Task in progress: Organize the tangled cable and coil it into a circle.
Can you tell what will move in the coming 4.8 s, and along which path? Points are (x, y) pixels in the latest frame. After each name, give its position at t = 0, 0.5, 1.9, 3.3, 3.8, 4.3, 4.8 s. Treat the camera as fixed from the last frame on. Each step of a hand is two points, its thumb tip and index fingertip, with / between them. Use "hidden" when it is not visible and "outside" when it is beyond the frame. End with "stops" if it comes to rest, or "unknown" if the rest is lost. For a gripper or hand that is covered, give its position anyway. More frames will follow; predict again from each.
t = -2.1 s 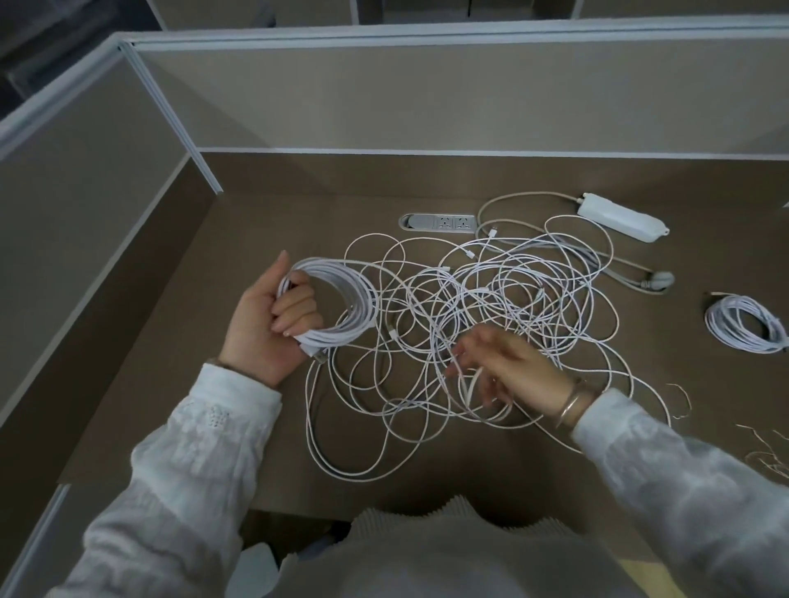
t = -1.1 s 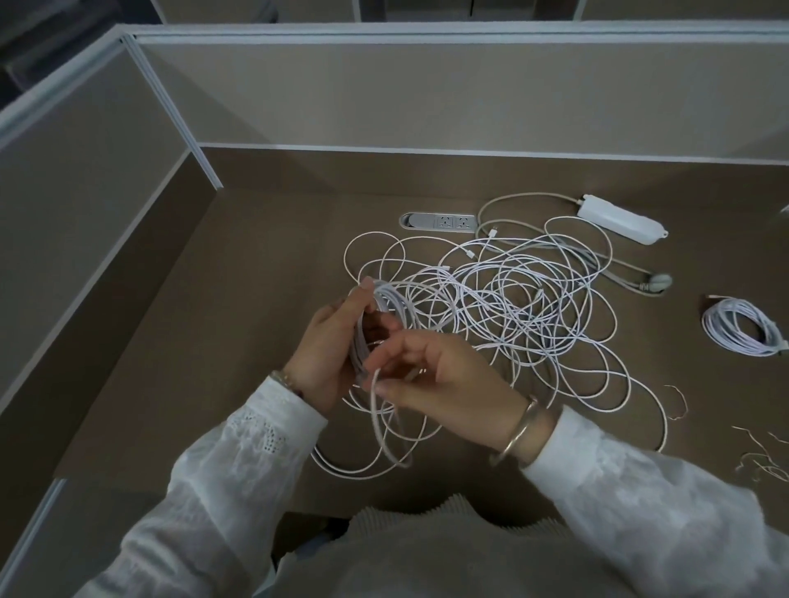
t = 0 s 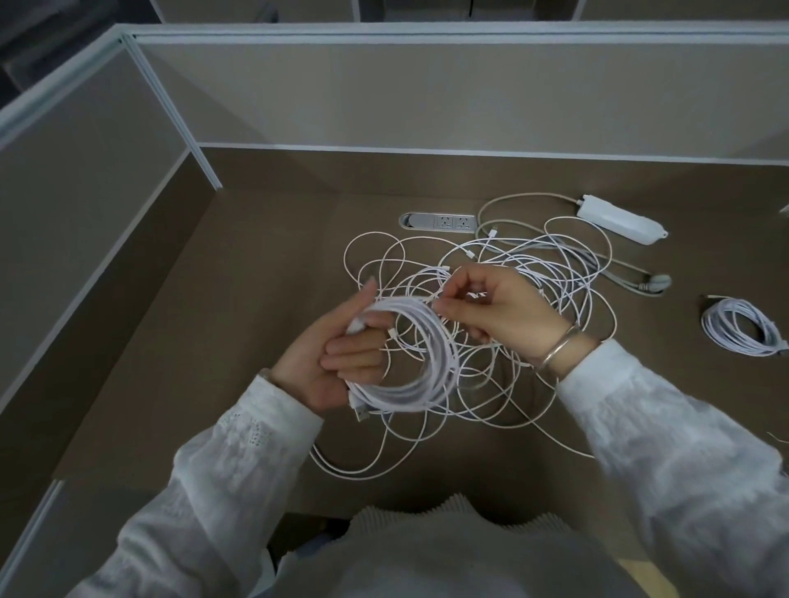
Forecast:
white cable, thick coil: (404, 354) (301, 271) (342, 300) (410, 338) (434, 363) (435, 384) (441, 419)
left hand: (383, 285)/(378, 324) (261, 227)/(268, 258) (304, 243)/(322, 279) (392, 281)/(400, 308) (423, 304)/(426, 338) (426, 306)/(421, 359) (485, 306)/(455, 382)
right hand: (432, 309)/(444, 305) (488, 340)/(495, 336) (467, 364)/(466, 362) (418, 345)/(445, 346) (437, 351)/(435, 355) (478, 314)/(473, 377) (445, 377)/(436, 361)

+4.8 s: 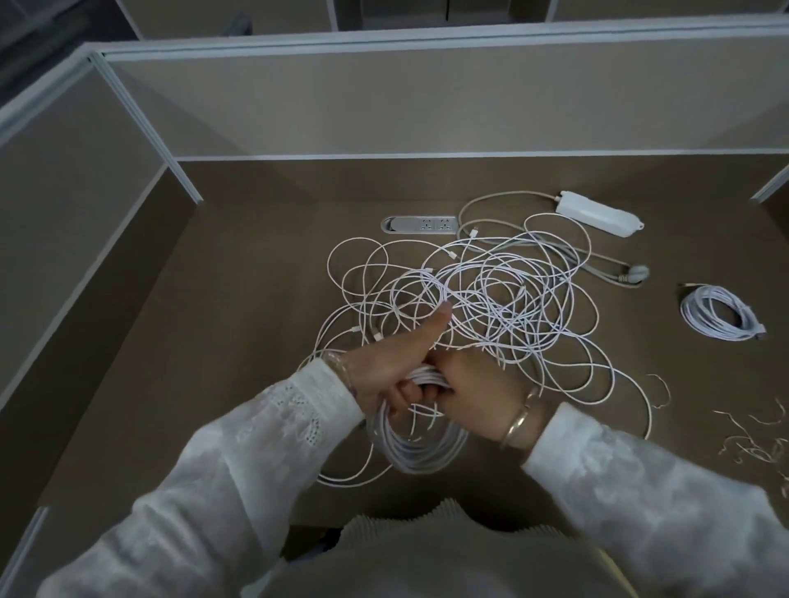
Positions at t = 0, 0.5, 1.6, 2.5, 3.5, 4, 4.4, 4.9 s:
white cable, thick coil: (422, 422) (540, 415) (654, 387) (670, 335) (680, 353) (697, 413) (670, 451) (600, 526)
thin twist tie: (664, 390) (664, 390) (657, 385) (661, 349) (662, 361) (653, 369) (634, 383) hidden
left hand: (459, 308)/(433, 384) (563, 384)/(533, 401) (623, 356)/(644, 374) (642, 329)/(648, 358) (643, 331)/(651, 364) (691, 395)/(688, 409) (656, 407)/(665, 436) (597, 437)/(589, 473)
right hand: (425, 380)/(417, 364) (545, 386)/(523, 377) (652, 365)/(656, 367) (665, 343)/(669, 345) (677, 356)/(677, 352) (667, 369)/(660, 364) (662, 382)/(643, 378) (594, 396)/(565, 410)

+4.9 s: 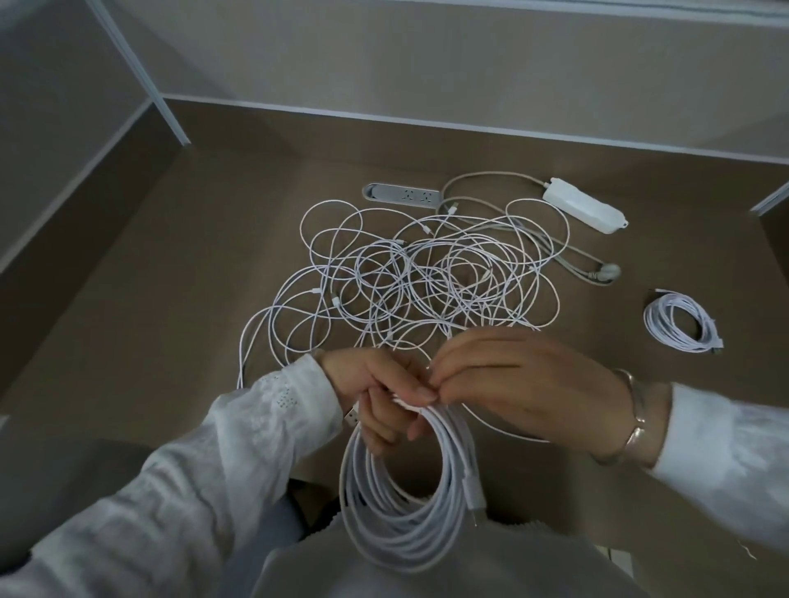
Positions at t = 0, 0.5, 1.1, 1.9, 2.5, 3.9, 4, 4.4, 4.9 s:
white cable, thick coil: (407, 487) (346, 382) (317, 343) (269, 346) (253, 358) (143, 342) stops
white USB cable: hidden hidden hidden hidden hidden hidden hidden (328, 305) (270, 227)
thin twist tie: hidden hidden (360, 345) (336, 362) hidden hidden hidden hidden hidden
left hand: (446, 410)/(429, 442) (420, 381)/(389, 392) (374, 367)/(372, 367) (361, 388)/(368, 332) (299, 343)/(284, 348) (253, 340)/(250, 316) (274, 337)/(288, 312) (313, 318)/(318, 302) (166, 203)/(175, 202)
right hand: (448, 371)/(434, 383) (413, 352)/(406, 356) (364, 349)/(361, 336) (331, 348)/(337, 339) (308, 364)/(319, 350) (350, 343)/(352, 332) (344, 338)/(339, 330) (336, 310)/(337, 291) (389, 277)/(390, 279)

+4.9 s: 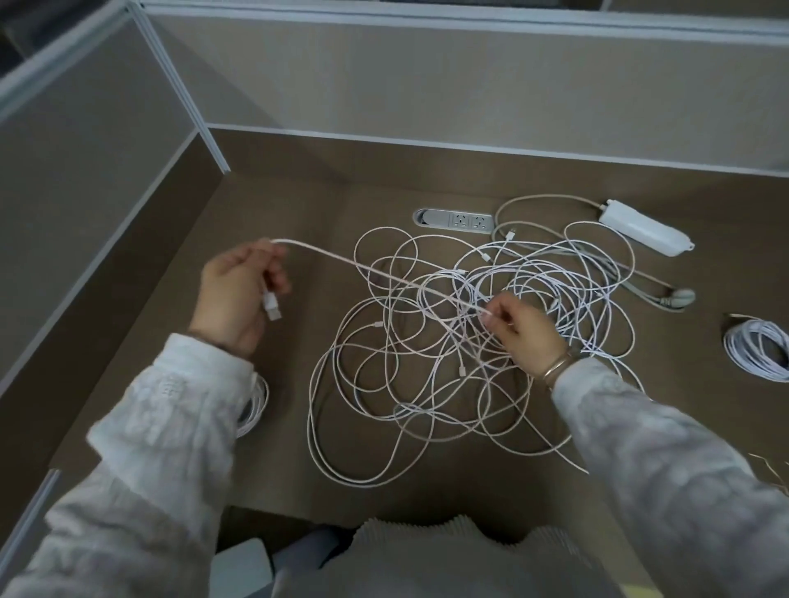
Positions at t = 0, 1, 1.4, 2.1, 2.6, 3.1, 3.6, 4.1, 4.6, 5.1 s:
white USB cable: (370, 271) (424, 400) (354, 296) (365, 279) (381, 356) (437, 388) (435, 395) (384, 333) (268, 258) (369, 326)
left hand: (268, 251)/(285, 252) (427, 355)/(425, 388) (323, 235)/(322, 275) (335, 246)/(345, 275) (379, 304)/(379, 334) (426, 330)/(423, 351) (426, 342)/(421, 365) (378, 287)/(357, 308) (242, 223)/(242, 242) (375, 282)/(383, 307)
right hand: (484, 317)/(486, 319) (433, 364)/(444, 362) (461, 365)/(462, 366) (501, 291)/(493, 301) (419, 373)/(419, 383) (446, 327)/(452, 343) (443, 341)/(446, 345) (434, 378)/(436, 378) (478, 338)/(477, 350) (407, 336)/(405, 371)

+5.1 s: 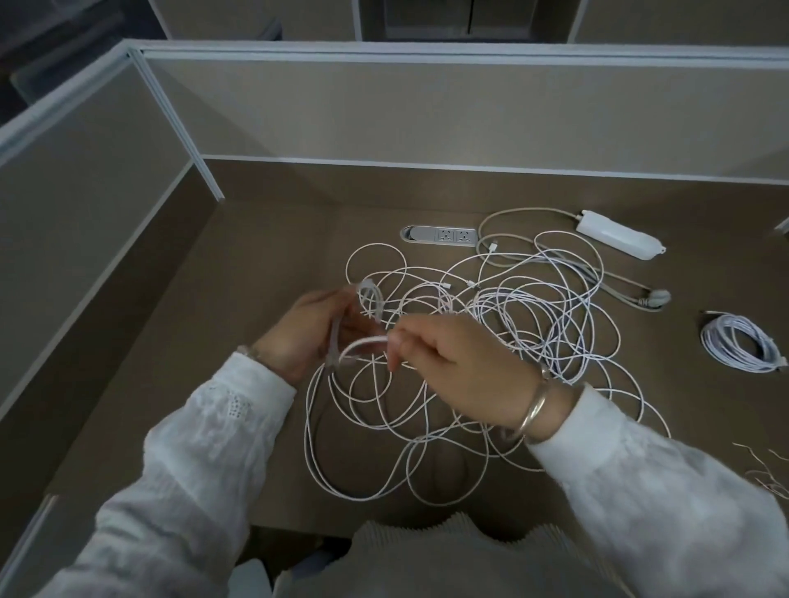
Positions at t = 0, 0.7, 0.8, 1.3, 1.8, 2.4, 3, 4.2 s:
white USB cable: (357, 327) (391, 357) (363, 332) (298, 290) (392, 341) (406, 355) (431, 392) (422, 392)
left hand: (362, 288)/(371, 310) (379, 309)/(367, 325) (350, 292)/(348, 307) (272, 262)/(263, 278) (403, 330)/(390, 352) (415, 338)/(403, 363) (418, 336)/(416, 358) (397, 346)/(372, 376)
right hand: (391, 331)/(391, 363) (443, 325)/(453, 342) (444, 347)/(453, 356) (465, 374)/(477, 381) (405, 351)/(408, 349) (437, 332)/(430, 332) (423, 355)/(430, 357) (443, 343)/(469, 384)

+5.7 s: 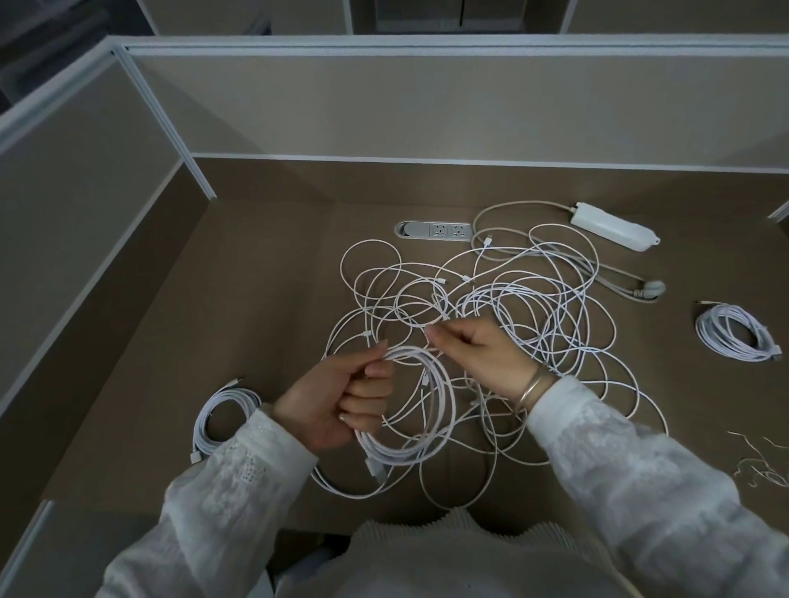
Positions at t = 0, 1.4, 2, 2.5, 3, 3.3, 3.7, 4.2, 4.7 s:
white USB cable: (406, 406) (283, 304) (375, 326) (391, 339) (411, 363) (411, 369) (403, 361) (409, 371) (414, 373)
left hand: (390, 342)/(369, 370) (260, 284)/(257, 288) (345, 289)/(341, 308) (360, 320)/(371, 351) (394, 340)/(381, 364) (388, 340)/(384, 362) (387, 312)/(364, 343) (393, 328)/(382, 357) (396, 329)/(392, 355)
right hand: (425, 323)/(434, 357) (475, 348)/(472, 356) (396, 375)/(393, 382) (431, 354)/(422, 359) (451, 345)/(459, 356) (444, 343)/(444, 342) (443, 350)/(453, 346) (456, 343)/(454, 346) (459, 337)/(454, 338)

